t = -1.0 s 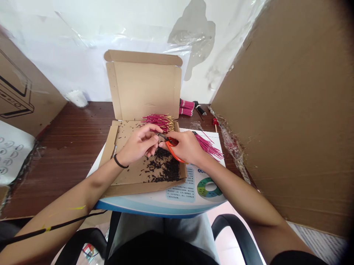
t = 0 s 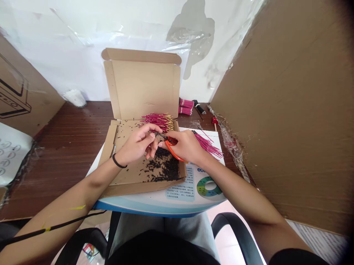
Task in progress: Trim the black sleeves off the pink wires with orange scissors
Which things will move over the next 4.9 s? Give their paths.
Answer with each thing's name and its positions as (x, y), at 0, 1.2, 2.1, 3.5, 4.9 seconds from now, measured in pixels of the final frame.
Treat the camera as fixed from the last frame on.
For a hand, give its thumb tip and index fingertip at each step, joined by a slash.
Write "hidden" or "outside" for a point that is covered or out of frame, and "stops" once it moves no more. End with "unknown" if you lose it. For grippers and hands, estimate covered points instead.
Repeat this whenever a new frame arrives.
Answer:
pink wire: (153, 133) (149, 132) (150, 132) (156, 141) (145, 147)
left hand: (159, 134)/(160, 132) (160, 133)/(156, 134) (160, 133)/(155, 133) (160, 142)/(159, 149) (157, 143)/(150, 152)
right hand: (159, 143)/(166, 143) (155, 140)/(166, 143) (157, 140)/(165, 135) (163, 143)/(158, 136) (164, 145)/(163, 138)

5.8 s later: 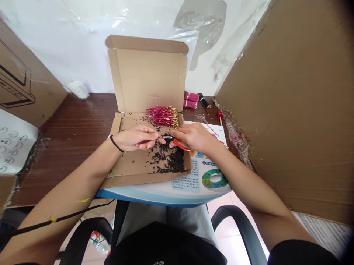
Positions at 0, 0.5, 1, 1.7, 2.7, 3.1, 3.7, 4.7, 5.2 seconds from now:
orange-handled scissors: (176, 141) (177, 139) (176, 140) (182, 128) (181, 126) (174, 134) (179, 128) (178, 128) (176, 134)
pink wire: (149, 141) (149, 139) (152, 141) (163, 129) (161, 127) (164, 130) (147, 131) (140, 129) (150, 133)
left hand: (166, 138)/(155, 145) (162, 131)/(153, 143) (165, 135)/(155, 145) (171, 128)/(165, 137) (169, 129)/(160, 128) (169, 134)/(163, 137) (153, 133)/(134, 140) (134, 134)/(115, 140) (144, 138)/(127, 143)
right hand: (168, 143)/(167, 135) (171, 137)/(169, 129) (172, 135)/(171, 132) (167, 128)/(167, 119) (169, 129)/(171, 123) (170, 130)/(162, 130) (175, 123)/(173, 117) (166, 127)/(165, 117) (168, 131)/(161, 110)

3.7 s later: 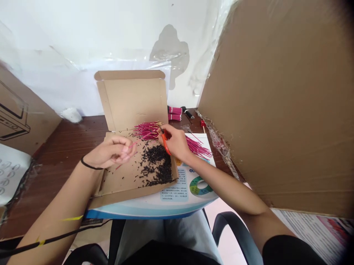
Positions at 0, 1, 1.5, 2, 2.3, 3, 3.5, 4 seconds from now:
orange-handled scissors: (164, 140) (162, 141) (161, 146) (166, 135) (165, 138) (163, 133) (161, 137) (163, 142)
pink wire: hidden (128, 159) (128, 159) (128, 159) (128, 159) (142, 141) (141, 144) (139, 141)
left hand: (135, 149)/(121, 156) (120, 151)/(104, 158) (129, 153)/(115, 159) unknown
right hand: (160, 136)/(158, 131) (151, 141)/(150, 132) (153, 144)/(146, 126) (155, 133)/(156, 125) (156, 136)/(157, 126) (160, 134)/(157, 122) (159, 137)/(155, 126) (154, 141)/(158, 139)

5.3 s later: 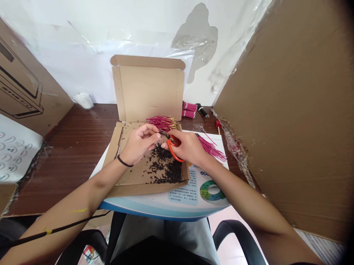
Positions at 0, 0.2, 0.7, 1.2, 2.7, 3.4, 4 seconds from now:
pink wire: (153, 134) (153, 134) (154, 135) (155, 139) (156, 138) (157, 141) (158, 138)
left hand: (163, 135)/(157, 132) (162, 136)/(158, 133) (160, 134)/(158, 137) (162, 143)/(158, 147) (162, 137)/(154, 144) (164, 140)/(159, 148) (166, 136)/(157, 145)
right hand: (160, 143)/(170, 143) (160, 143)/(170, 143) (160, 144)/(166, 141) (162, 149)/(164, 140) (164, 144)/(165, 135) (164, 142)/(160, 133) (173, 135)/(166, 130)

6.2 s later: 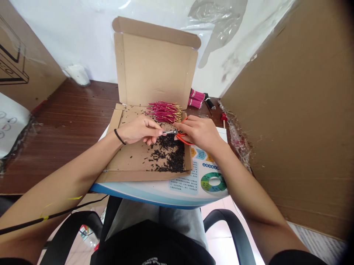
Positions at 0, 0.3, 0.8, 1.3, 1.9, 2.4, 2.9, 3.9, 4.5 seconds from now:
orange-handled scissors: (180, 135) (180, 136) (180, 136) (180, 137) (180, 136) (180, 137) (180, 138) (183, 128) (187, 125)
pink wire: (160, 133) (160, 134) (160, 133) (160, 133) (161, 130) (160, 134) (161, 134) (160, 127) (168, 126)
left hand: (165, 134)/(162, 138) (166, 136)/(161, 139) (165, 134)/(163, 136) (161, 134)/(163, 137) (164, 133)/(164, 137) (166, 137)/(162, 139) (167, 136)/(164, 136) (164, 127)/(163, 130) (175, 126)/(168, 130)
right hand: (178, 131)/(175, 128) (178, 132)/(178, 132) (178, 132)/(176, 129) (173, 138)/(178, 133) (173, 135)/(178, 130) (175, 135)/(177, 131) (173, 138)/(179, 133) (173, 125)/(178, 124) (171, 124)/(174, 116)

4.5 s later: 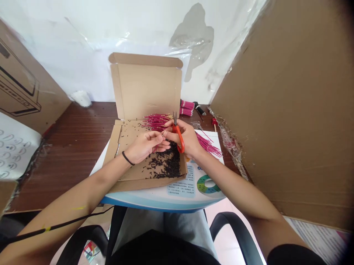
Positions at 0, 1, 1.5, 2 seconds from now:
orange-handled scissors: (178, 133) (171, 141) (180, 128) (165, 142)
pink wire: (161, 136) (160, 137) (166, 144) hidden
left hand: (167, 135)/(162, 139) (163, 139)/(158, 147) (162, 148)/(153, 161) unknown
right hand: (163, 134)/(166, 126) (166, 135)/(161, 134) (176, 124)/(174, 121) (161, 138)/(156, 130)

